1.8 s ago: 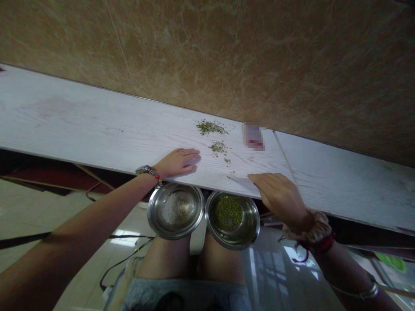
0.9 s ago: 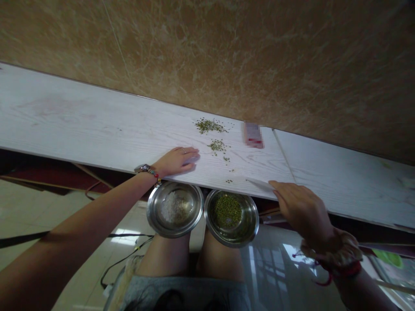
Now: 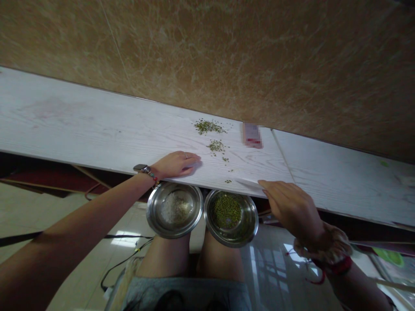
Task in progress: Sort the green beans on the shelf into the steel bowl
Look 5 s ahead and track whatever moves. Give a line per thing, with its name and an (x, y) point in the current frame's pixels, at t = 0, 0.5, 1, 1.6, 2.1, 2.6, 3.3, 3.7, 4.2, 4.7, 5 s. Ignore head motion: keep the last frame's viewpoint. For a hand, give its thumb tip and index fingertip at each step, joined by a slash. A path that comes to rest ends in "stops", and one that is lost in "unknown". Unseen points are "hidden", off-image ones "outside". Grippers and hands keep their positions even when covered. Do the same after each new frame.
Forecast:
white paper scraper: (250, 184) (247, 185) (244, 184) (245, 185) (248, 184) (247, 187) (244, 185) (247, 185) (243, 184) (243, 178) (251, 174)
right hand: (270, 191)/(256, 184) (270, 193)/(254, 187) (264, 189)/(248, 184) (264, 189)/(251, 185) (268, 189)/(255, 184) (267, 196)/(255, 190) (263, 188)/(252, 185) (266, 188)/(252, 185) (261, 187)/(249, 183) (260, 184)/(248, 179) (268, 178)/(255, 172)

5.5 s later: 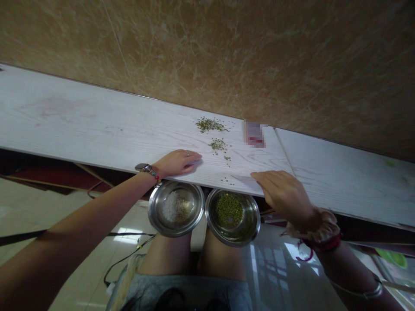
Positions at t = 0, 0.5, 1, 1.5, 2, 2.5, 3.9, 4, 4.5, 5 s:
white paper scraper: (245, 180) (246, 182) (250, 184) (250, 187) (250, 186) (250, 178) (246, 181) (246, 179) (238, 183) (237, 187)
right hand: (263, 181)/(250, 178) (265, 184)/(251, 181) (271, 185)/(258, 181) (273, 191)/(259, 186) (272, 187)/(258, 184) (268, 180)/(255, 176) (263, 183)/(250, 179) (264, 181)/(251, 177) (254, 187)/(243, 184) (256, 192)/(243, 189)

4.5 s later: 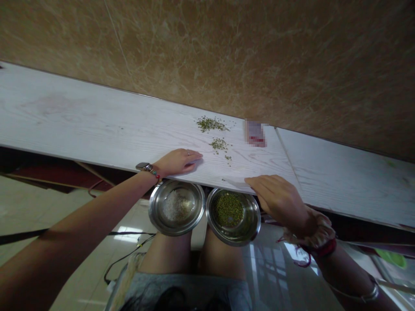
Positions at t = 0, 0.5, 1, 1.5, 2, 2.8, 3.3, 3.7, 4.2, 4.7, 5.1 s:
white paper scraper: (239, 183) (237, 187) (240, 180) (249, 168) (247, 171) (250, 181) (251, 179) (237, 178) (249, 165) (240, 157) (237, 167)
right hand: (255, 187)/(244, 184) (257, 192)/(243, 189) (260, 183)/(248, 179) (265, 170)/(253, 165) (264, 172)/(251, 169) (268, 181)/(255, 178) (270, 182)/(256, 177) (253, 182)/(239, 177) (263, 169)/(252, 164) (251, 159)/(243, 155) (251, 167)/(240, 163)

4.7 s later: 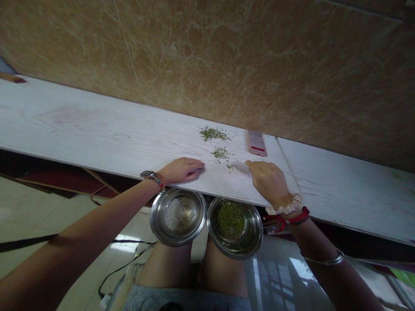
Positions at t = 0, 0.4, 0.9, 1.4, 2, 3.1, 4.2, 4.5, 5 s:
white paper scraper: (241, 167) (238, 176) (243, 175) (239, 184) (244, 180) (243, 181) (242, 181) (238, 186) (243, 190)
small cluster of green beans: (230, 167) (227, 174) (228, 174) (228, 180) (228, 181) (225, 183) stops
right hand: (253, 169)/(244, 164) (253, 177)/(242, 173) (258, 177)/(246, 172) (256, 187)/(244, 183) (259, 183)/(247, 177) (258, 185)/(247, 178) (258, 185)/(246, 179) (254, 188)/(243, 183) (263, 195)/(251, 190)

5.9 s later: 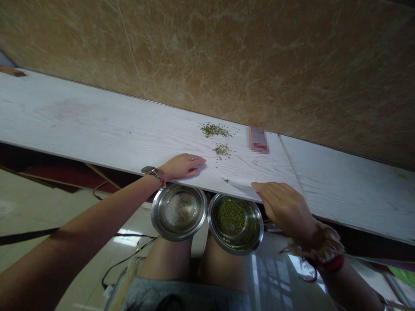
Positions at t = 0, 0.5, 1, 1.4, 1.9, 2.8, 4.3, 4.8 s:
white paper scraper: (244, 187) (244, 186) (242, 187) (242, 187) (245, 184) (238, 182) (235, 184) (237, 178)
right hand: (264, 193)/(250, 187) (263, 192)/(250, 186) (262, 194)/(249, 189) (262, 192)/(250, 187) (263, 188)/(252, 182) (255, 185)/(243, 180) (253, 189)/(237, 183) (254, 181)/(240, 176)

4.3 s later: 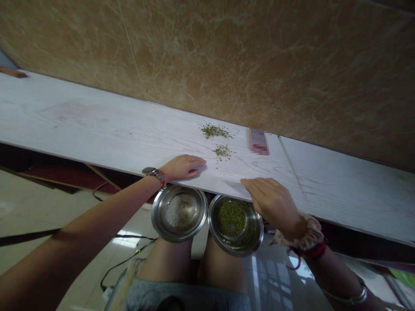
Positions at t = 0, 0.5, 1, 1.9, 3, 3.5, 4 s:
white paper scraper: (235, 185) (237, 179) (244, 171) (235, 165) stops
right hand: (254, 190)/(237, 184) (254, 182)/(240, 177) (258, 173)/(247, 167) (248, 166)/(239, 164) stops

